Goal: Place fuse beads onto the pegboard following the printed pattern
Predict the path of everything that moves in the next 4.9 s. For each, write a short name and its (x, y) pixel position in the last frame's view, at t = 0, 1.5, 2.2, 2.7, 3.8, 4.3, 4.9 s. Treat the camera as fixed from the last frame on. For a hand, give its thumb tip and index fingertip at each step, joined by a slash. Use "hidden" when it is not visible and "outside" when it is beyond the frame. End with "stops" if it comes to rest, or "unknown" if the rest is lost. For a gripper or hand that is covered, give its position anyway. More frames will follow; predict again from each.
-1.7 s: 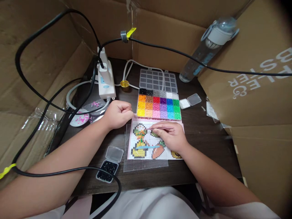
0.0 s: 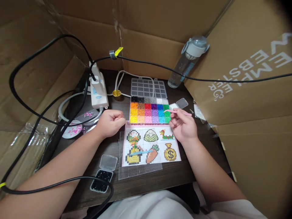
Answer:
pink tweezers: (177, 112) (147, 114) (146, 114) (146, 114) (146, 115) (162, 106) (174, 118)
left hand: (125, 120)/(113, 122) (122, 109)/(114, 124) (122, 109)/(118, 123) (129, 114)/(130, 115) (128, 114)/(130, 116) (126, 110)/(129, 116) (125, 105)/(121, 118)
right hand: (177, 110)/(174, 110) (141, 115)/(138, 114) (141, 115)/(138, 113) (141, 115)/(138, 113) (141, 115)/(138, 114) (157, 106)/(155, 105) (169, 117)/(167, 116)

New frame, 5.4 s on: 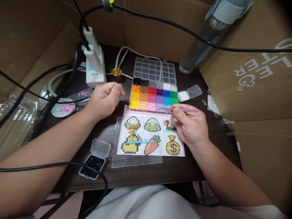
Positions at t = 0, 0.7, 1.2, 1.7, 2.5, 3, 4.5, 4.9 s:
pink tweezers: (178, 109) (184, 104) (177, 107) (153, 120) (152, 121) (152, 121) (187, 93) (170, 89)
right hand: (173, 108)/(172, 107) (181, 103)/(180, 102) (173, 106)/(172, 105) (145, 121)/(143, 120) (144, 122)/(142, 122) (144, 123)/(141, 123) (185, 90)/(183, 91) (164, 88)/(160, 88)

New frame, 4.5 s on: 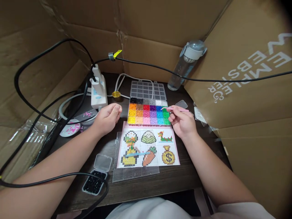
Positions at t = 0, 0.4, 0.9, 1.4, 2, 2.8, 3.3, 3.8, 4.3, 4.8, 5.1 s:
pink tweezers: (175, 109) (161, 107) (144, 114) (142, 114) (142, 116) (142, 115) (142, 116) (142, 116) (143, 115) (175, 106) (169, 122)
left hand: (121, 105)/(120, 113) (118, 106)/(118, 114) (118, 106)/(119, 115) (119, 106)/(117, 117) stops
right hand: (173, 107)/(171, 107) (156, 107)/(153, 106) (140, 113)/(135, 112) (138, 115)/(134, 114) (138, 115)/(134, 115) (138, 115)/(134, 115) (138, 115)/(134, 115) (137, 115)/(134, 115) (139, 114)/(136, 114) (169, 105)/(166, 105) (163, 121)/(162, 121)

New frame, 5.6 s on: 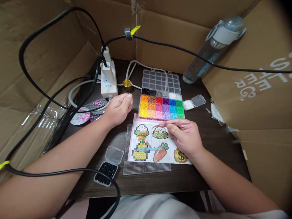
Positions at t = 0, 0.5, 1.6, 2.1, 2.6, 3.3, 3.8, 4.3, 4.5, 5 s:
pink tweezers: (172, 125) (164, 130) (191, 112) (186, 115) (164, 131) stops
right hand: (166, 125)/(164, 124) (157, 131)/(153, 131) (188, 110)/(187, 110) (180, 114)/(177, 114) (156, 131)/(153, 131) (156, 131)/(152, 131) (156, 131)/(152, 131) (155, 131)/(152, 131) (155, 131)/(152, 132) (157, 129)/(154, 129)

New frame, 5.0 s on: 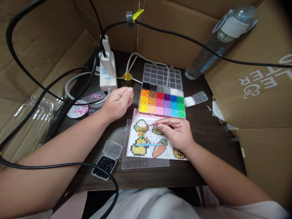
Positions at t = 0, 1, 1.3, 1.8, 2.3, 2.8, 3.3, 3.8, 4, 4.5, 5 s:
pink tweezers: (164, 124) (192, 102) (192, 102) (189, 102) (191, 103) (191, 103) (199, 102) (199, 103) stops
left hand: (134, 89)/(129, 103) (138, 101)/(122, 106) (138, 101)/(120, 103) stops
right hand: (157, 125)/(154, 125) (195, 98)/(191, 103) (193, 99)/(191, 99) (191, 100)/(189, 100) (191, 100)/(191, 102) (189, 102)/(189, 98) (196, 99)/(199, 98) (193, 100)/(196, 101) stops

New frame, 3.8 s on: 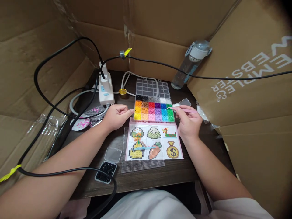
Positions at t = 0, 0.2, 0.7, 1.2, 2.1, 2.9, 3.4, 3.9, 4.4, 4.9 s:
pink tweezers: (182, 109) (181, 110) (182, 110) (181, 110) (180, 110) (159, 111) (153, 113) (149, 112) stops
right hand: (177, 107)/(179, 108) (177, 108)/(180, 107) (176, 108)/(179, 107) (176, 108)/(179, 107) (175, 109)/(178, 107) (154, 110)/(153, 109) (149, 113)/(146, 111) (145, 113)/(143, 111) stops

